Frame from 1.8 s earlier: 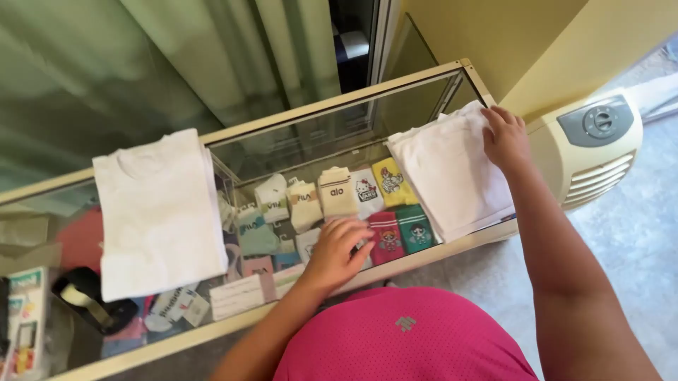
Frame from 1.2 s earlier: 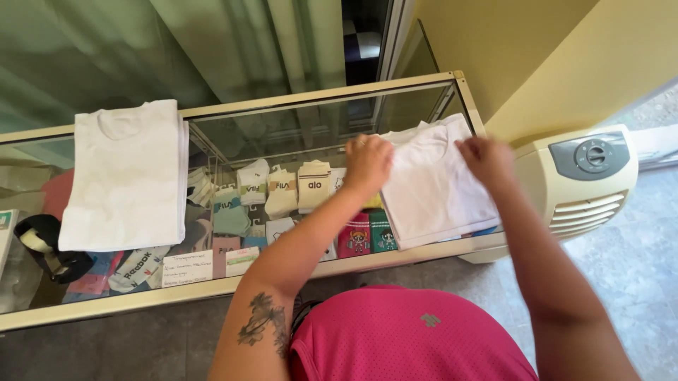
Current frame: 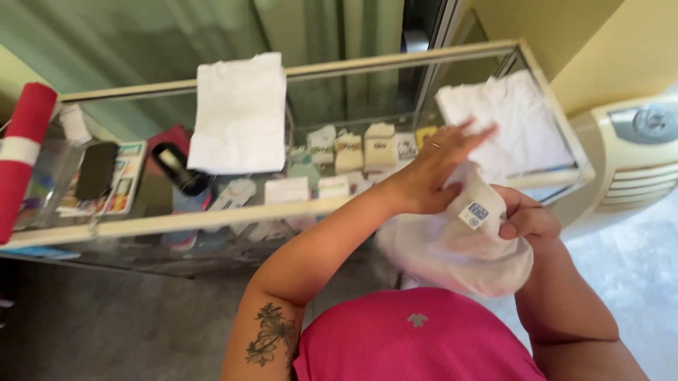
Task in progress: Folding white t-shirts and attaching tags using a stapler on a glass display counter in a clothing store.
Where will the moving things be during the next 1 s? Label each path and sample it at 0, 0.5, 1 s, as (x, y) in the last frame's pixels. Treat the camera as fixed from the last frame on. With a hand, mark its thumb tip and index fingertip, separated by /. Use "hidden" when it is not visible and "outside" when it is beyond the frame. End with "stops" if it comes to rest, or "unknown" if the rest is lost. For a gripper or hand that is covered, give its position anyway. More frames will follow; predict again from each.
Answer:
white t-shirt: (461, 246) (385, 333) (323, 295)
left hand: (457, 185)/(483, 144) (318, 289)/(328, 284) (267, 307)/(273, 299)
right hand: (512, 234)/(482, 217) (429, 356)/(409, 316) (427, 284)/(420, 276)

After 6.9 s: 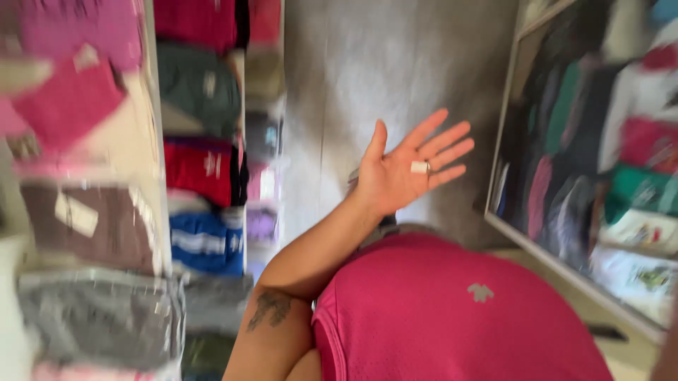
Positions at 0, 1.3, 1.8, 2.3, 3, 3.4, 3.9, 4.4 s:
small white tag: (420, 167) outside outside outside outside outside outside outside
left hand: (379, 123)/(446, 113) outside outside outside outside outside outside outside

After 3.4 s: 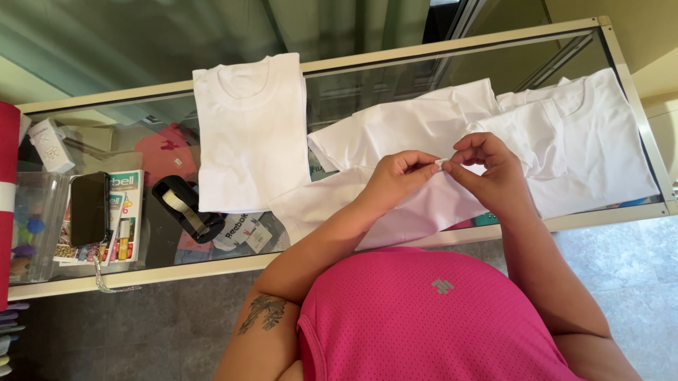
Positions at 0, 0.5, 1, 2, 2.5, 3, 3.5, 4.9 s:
white t-shirt: (413, 161) (413, 161) (411, 160) (390, 167) stops
strip of clear tape: hidden hidden hidden hidden (192, 221) (191, 224) (209, 227) hidden
left hand: (437, 169)/(440, 161) (434, 166)/(438, 163) (428, 162)/(430, 161) (241, 226)/(213, 209) (221, 240)/(151, 205) (217, 238)/(146, 207) (217, 238)/(144, 208) (233, 217)/(202, 200)
right hand: (446, 167)/(458, 149) (441, 166)/(449, 160) (437, 165)/(443, 160) (316, 199)/(302, 186) (200, 225)/(207, 223) (200, 227)/(204, 226) (223, 236)/(229, 236) (374, 202)/(370, 193)

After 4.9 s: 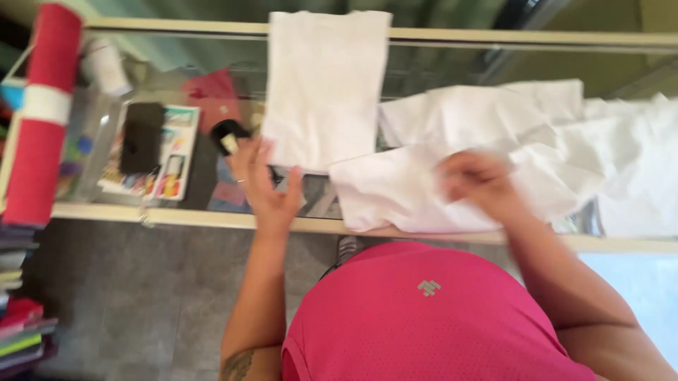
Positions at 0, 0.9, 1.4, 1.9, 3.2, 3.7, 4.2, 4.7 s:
white t-shirt: (471, 157) (488, 159) (487, 158) (487, 159) (492, 158) stops
small white tag: hidden (521, 167) (522, 163) (521, 166) (530, 153) (533, 153) (530, 158) (534, 154)
left hand: (300, 169)/(274, 145) (511, 173)/(514, 162) (510, 174)/(514, 161) (515, 177)/(520, 163) (525, 163)/(520, 150) (531, 164)/(523, 158) (526, 161)/(520, 162) (529, 157)/(524, 160)
right hand: (447, 181)/(444, 170) (547, 172)/(553, 165) (539, 166)/(552, 160) (539, 164)/(550, 158) (532, 158)/(537, 155) (534, 158)/(541, 157) (534, 163)/(540, 158) (541, 168)/(549, 157)

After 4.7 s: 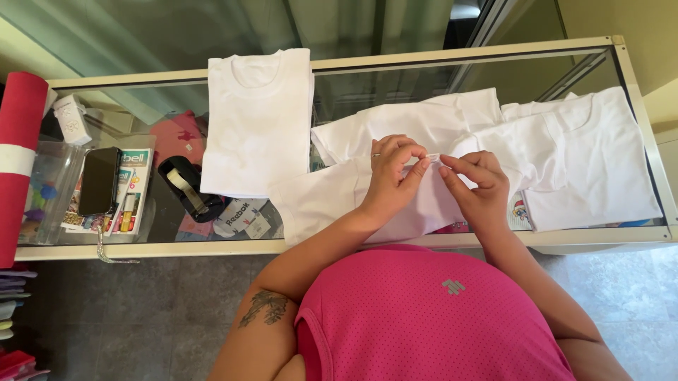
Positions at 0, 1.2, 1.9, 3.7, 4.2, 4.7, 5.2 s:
white t-shirt: (416, 165) (413, 165) (413, 165) (513, 93) (404, 60) (449, 154) (429, 165)
left hand: (427, 160)/(424, 163) (431, 165)/(427, 168) (431, 162)/(428, 166) (326, 99)/(332, 81) outside (266, 34)/(255, 22) (286, 191)/(275, 186)

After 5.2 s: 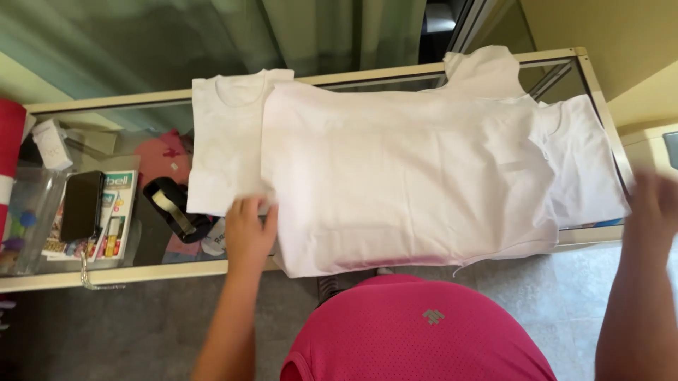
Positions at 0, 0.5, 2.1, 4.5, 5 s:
white t-shirt: (413, 175) (413, 177) (478, 183) (465, 168) (467, 174)
left hand: (274, 207)/(264, 203) (275, 230)/(266, 239) (313, 247)/(315, 237) (335, 209)/(323, 212) (323, 243)/(311, 230)
right hand: (643, 173)/(640, 179) (516, 272)/(513, 256) unknown

